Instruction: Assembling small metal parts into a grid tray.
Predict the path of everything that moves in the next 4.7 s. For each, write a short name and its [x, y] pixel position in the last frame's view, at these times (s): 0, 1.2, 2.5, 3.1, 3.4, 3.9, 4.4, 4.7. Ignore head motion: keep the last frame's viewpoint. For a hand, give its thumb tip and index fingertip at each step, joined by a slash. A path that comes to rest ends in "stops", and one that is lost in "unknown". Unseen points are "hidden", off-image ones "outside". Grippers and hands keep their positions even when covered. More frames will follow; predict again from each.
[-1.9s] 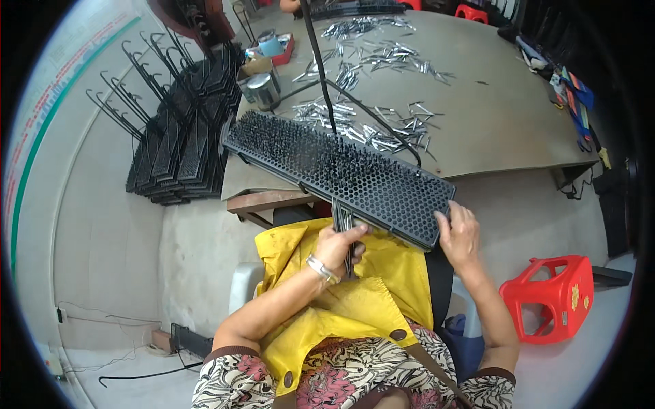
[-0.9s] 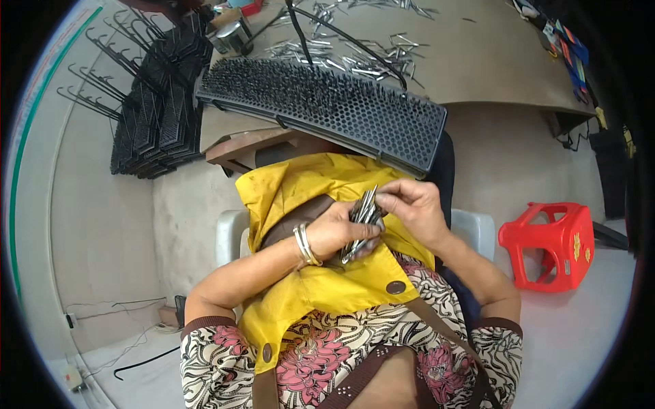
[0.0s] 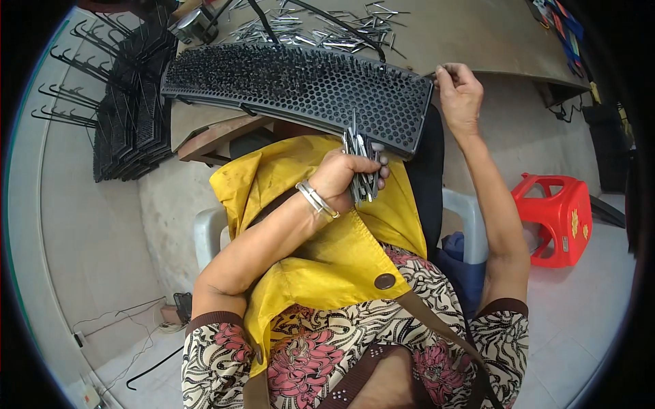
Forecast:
bundle of thin metal strips: [361, 164] [346, 212] [359, 161] [362, 167] [361, 168] [367, 157] [356, 162] [355, 160]
thin metal strip: hidden hidden [378, 142] [437, 73] [415, 71] hidden hidden hidden
thin metal strip: hidden hidden hidden [380, 147] [381, 150] [392, 145] [416, 70] hidden
left hand: [377, 160]/[379, 149] [361, 222]/[367, 208] [381, 157]/[379, 152] [381, 160]/[376, 158] [383, 162]/[374, 158] [390, 151]/[386, 146] [372, 157]/[372, 149] [375, 156]/[373, 149]
right hand: [436, 68]/[438, 69] [368, 121]/[363, 111] [388, 111]/[388, 104] [446, 62]/[446, 60] [420, 69]/[422, 67] [395, 131]/[394, 126] [420, 66]/[423, 60] [410, 85]/[411, 77]

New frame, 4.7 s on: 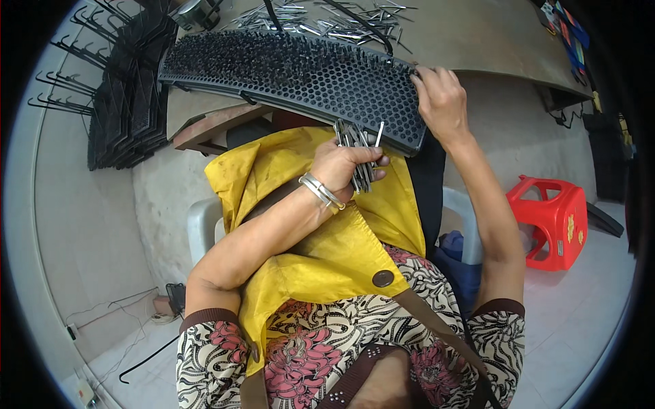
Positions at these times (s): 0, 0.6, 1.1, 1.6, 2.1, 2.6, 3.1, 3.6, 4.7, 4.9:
bundle of thin metal strips: [357, 154] [359, 161] [363, 161] [358, 158] [351, 194] [345, 181] [360, 157] [350, 160] [336, 164] [328, 165]
thin metal strip: [380, 135] [440, 88] hidden hidden hidden hidden hidden hidden hidden hidden
thin metal strip: hidden hidden [383, 141] [394, 141] [447, 77] hidden hidden hidden hidden hidden
thin metal strip: hidden hidden hidden hidden hidden hidden [386, 162] [447, 78] hidden hidden
left hand: [378, 151]/[376, 144] [382, 156]/[379, 148] [381, 157]/[379, 151] [383, 155]/[378, 147] [367, 202]/[368, 192] [364, 183]/[366, 179] [379, 154]/[380, 150] [368, 157]/[369, 149] [362, 167]/[359, 157] [355, 168]/[354, 159]
right hand: [418, 81]/[419, 72] [446, 79]/[448, 77] [422, 77]/[424, 73] [401, 125]/[400, 122] [458, 71]/[460, 67] [430, 92]/[431, 86] [392, 147]/[392, 148] [457, 73]/[458, 73] [357, 140]/[355, 136] [357, 140]/[353, 137]

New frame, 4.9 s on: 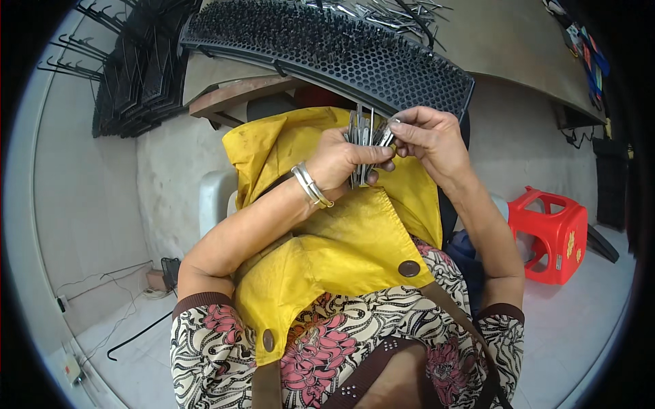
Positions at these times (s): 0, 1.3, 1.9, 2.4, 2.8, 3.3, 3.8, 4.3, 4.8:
bundle of thin metal strips: [363, 146] [358, 139] [373, 131] [371, 132] [373, 130] [372, 127] [373, 119] stops
thin metal strip: [387, 137] [422, 53] [412, 43] [413, 49] [416, 50] hidden hidden hidden hidden
left hand: [391, 153]/[390, 144] [375, 136]/[375, 133] [390, 127]/[391, 122] [389, 128]/[390, 123] [391, 127]/[390, 124] [392, 124]/[391, 121] [395, 112]/[395, 109] [388, 120]/[390, 115] [392, 113]/[392, 110]
right hand: [395, 126]/[390, 122] [439, 44]/[437, 43] [419, 37]/[418, 34] [430, 43]/[430, 39] [431, 48]/[431, 44] [410, 42]/[412, 39] [404, 90]/[404, 86] [423, 43]/[429, 38] [396, 101]/[397, 92]

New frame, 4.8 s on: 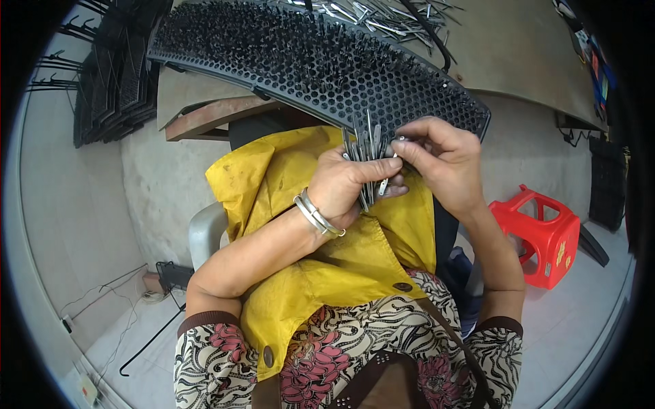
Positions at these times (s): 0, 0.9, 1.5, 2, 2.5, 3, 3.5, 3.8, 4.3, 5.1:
bundle of thin metal strips: [369, 165] [359, 162] [351, 165] [344, 159] [343, 156] [347, 159] [357, 155] [347, 159] [349, 159] [346, 152]
thin metal strip: hidden [374, 140] [389, 134] hidden hidden hidden hidden hidden hidden hidden
thin metal strip: hidden hidden hidden [375, 140] [393, 95] hidden hidden hidden hidden hidden
thin metal strip: hidden hidden hidden hidden hidden [359, 127] [377, 135] [389, 65] hidden hidden
left hand: [393, 160]/[393, 152] [380, 159]/[387, 154] [375, 160]/[378, 159] [368, 149]/[369, 145] [361, 142]/[373, 138] [364, 147]/[377, 149] [376, 147]/[387, 151] [366, 150]/[375, 152] [369, 147]/[373, 150] [368, 145]/[376, 146]
right hand: [399, 143]/[400, 132] [404, 92]/[405, 79] [410, 112]/[412, 104] [402, 72]/[398, 65] [404, 77]/[411, 71] [386, 55]/[393, 52] [380, 106]/[380, 101] [402, 51]/[406, 46] [375, 89]/[375, 80] [408, 116]/[408, 107]

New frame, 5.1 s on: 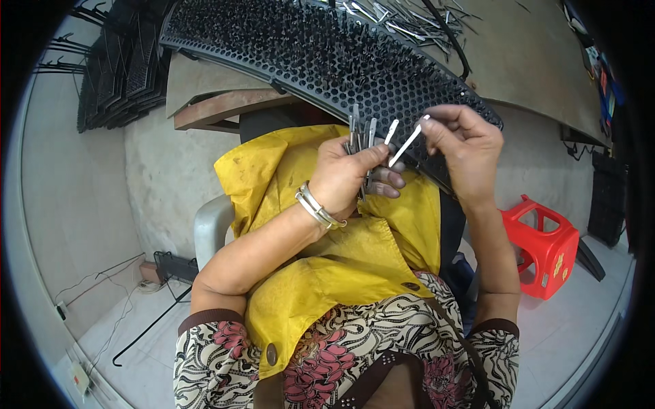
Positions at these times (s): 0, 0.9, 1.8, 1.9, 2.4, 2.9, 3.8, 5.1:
bundle of thin metal strips: [363, 151] [367, 156] [362, 150] [361, 151] [368, 153] [376, 158] [365, 159] [365, 154]
thin metal strip: [391, 133] [393, 133] [402, 114] [410, 82] hidden hidden hidden hidden
thin metal strip: hidden hidden [371, 130] [370, 132] [378, 131] [396, 135] hidden hidden
left hand: [386, 147]/[393, 148] [388, 146]/[393, 150] [385, 139]/[391, 140] [381, 138]/[388, 141] [384, 139]/[395, 145] [396, 149]/[405, 159] [387, 151]/[395, 156] [385, 142]/[399, 148]
right hand: [427, 121]/[428, 112] [420, 79]/[418, 69] [419, 98]/[419, 89] [425, 79]/[426, 69] [399, 83]/[398, 71] [418, 107]/[419, 99] [421, 72]/[420, 65] [383, 75]/[381, 66]

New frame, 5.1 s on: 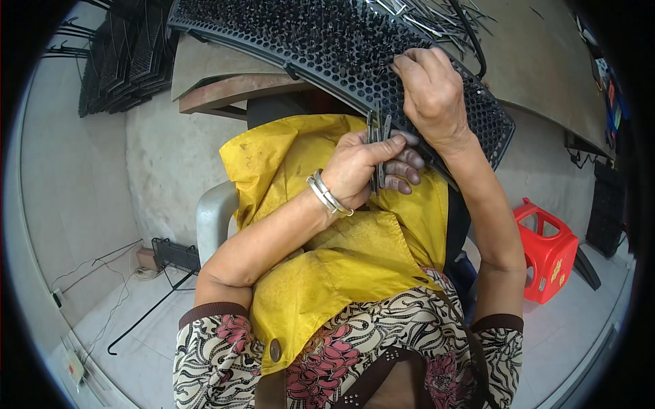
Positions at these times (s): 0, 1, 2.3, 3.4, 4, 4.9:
bundle of thin metal strips: [378, 147] [372, 150] [353, 161] [313, 185] [322, 193] [325, 182]
thin metal strip: [387, 128] [401, 70] hidden hidden hidden hidden
thin metal strip: hidden hidden hidden [360, 169] [354, 183] hidden
left hand: [399, 135]/[413, 143] [395, 137]/[409, 143] [381, 144]/[393, 152] [329, 158]/[339, 164] [343, 193]/[346, 186] [333, 176]/[340, 164]
right hand: [400, 68]/[399, 59] [420, 58]/[424, 54] [380, 80]/[374, 70] [381, 144]/[380, 142] [369, 158]/[370, 157] [363, 58]/[372, 56]

